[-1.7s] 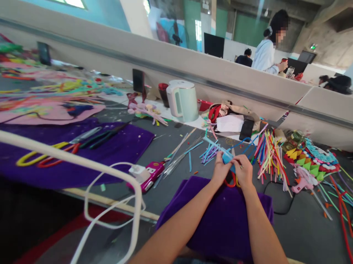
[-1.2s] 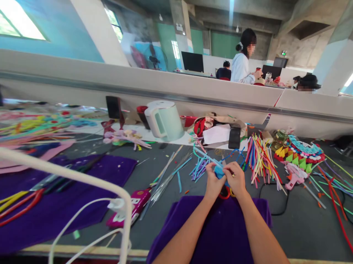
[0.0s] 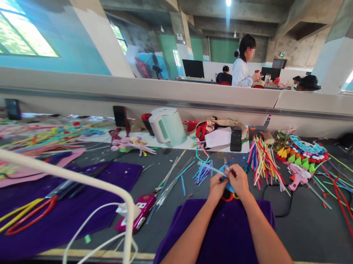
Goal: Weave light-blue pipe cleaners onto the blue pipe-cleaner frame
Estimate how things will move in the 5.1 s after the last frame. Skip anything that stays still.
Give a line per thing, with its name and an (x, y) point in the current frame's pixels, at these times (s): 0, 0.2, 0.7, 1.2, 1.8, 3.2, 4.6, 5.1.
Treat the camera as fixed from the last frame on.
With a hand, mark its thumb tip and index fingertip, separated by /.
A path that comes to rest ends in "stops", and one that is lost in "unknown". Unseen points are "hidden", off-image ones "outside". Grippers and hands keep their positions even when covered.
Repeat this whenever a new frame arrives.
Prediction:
blue pipe-cleaner frame with light-blue weave: (228, 182) (225, 179) (221, 171) (222, 170) stops
left hand: (230, 176)/(230, 177) (226, 174)/(226, 173) (217, 168)/(215, 169) (217, 168)/(214, 169) (217, 167)/(213, 169) (219, 169)/(216, 169) stops
right hand: (228, 172)/(227, 173) (229, 173)/(225, 174) (225, 173)/(225, 174) (229, 170)/(229, 172) (234, 167)/(235, 169) stops

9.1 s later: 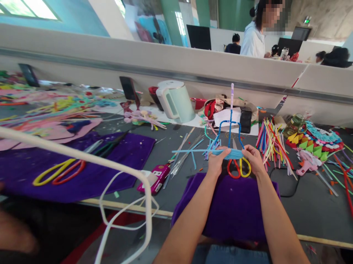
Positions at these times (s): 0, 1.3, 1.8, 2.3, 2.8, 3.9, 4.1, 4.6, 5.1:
blue pipe-cleaner frame with light-blue weave: (233, 151) (237, 149) (239, 151) (247, 155) (246, 152) (231, 152) stops
left hand: (230, 150)/(227, 151) (234, 152)/(234, 155) (238, 156)/(238, 156) (243, 162)/(247, 160) (240, 159)/(241, 157) (229, 151)/(227, 150) stops

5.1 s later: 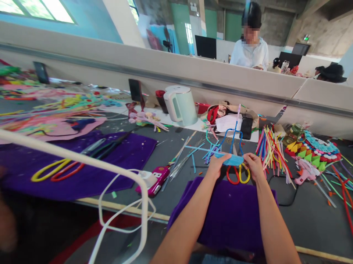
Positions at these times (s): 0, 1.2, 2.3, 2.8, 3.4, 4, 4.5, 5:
left hand: (231, 156)/(229, 156) (223, 149)/(224, 151) (221, 149)/(219, 151) (224, 150)/(223, 153) (227, 151)/(226, 152) (226, 151)/(224, 152) (228, 152)/(227, 150) (228, 153)/(227, 152)

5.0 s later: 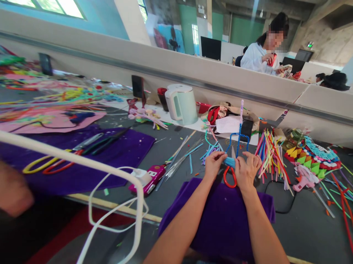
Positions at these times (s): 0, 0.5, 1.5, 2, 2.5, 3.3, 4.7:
blue pipe-cleaner frame with light-blue weave: (232, 159) (231, 159) (232, 161) (233, 160) (238, 160) (238, 163) (233, 157)
left hand: (227, 155)/(226, 154) (226, 155)/(226, 154) (228, 155)/(225, 153) (230, 157)/(227, 153) (233, 159)/(231, 156) (237, 162)/(236, 161) (226, 151)/(226, 153)

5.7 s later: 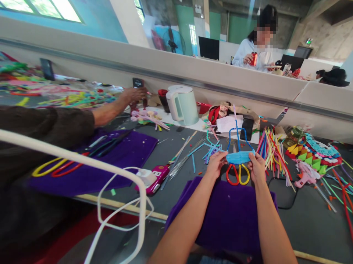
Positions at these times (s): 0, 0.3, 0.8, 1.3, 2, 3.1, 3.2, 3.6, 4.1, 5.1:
blue pipe-cleaner frame with light-blue weave: (238, 155) (236, 150) (228, 143) (227, 144) (231, 151) (234, 151) (235, 151) (239, 153) (239, 154) (231, 154)
scissors with red and yellow handles: (237, 169) (237, 169) (235, 166) (243, 162) (238, 186) (211, 192) (210, 190) (211, 182) (214, 182) (244, 193)
left hand: (228, 152)/(226, 154) (223, 150)/(222, 152) (217, 148)/(217, 149) (214, 148)/(214, 150) (220, 152)/(219, 155) (220, 151)/(223, 152) (220, 151)/(223, 151) (221, 153)/(222, 150) (221, 153)/(222, 150) (226, 154)/(225, 152)
right hand: (250, 153)/(251, 156) (250, 154)/(248, 156) (233, 172)/(237, 164) (244, 161)/(245, 159) (246, 194)/(252, 173) (223, 189)/(225, 181) (223, 188)/(225, 179) (222, 179)/(224, 172) (222, 176)/(224, 177) (254, 193)/(257, 181)

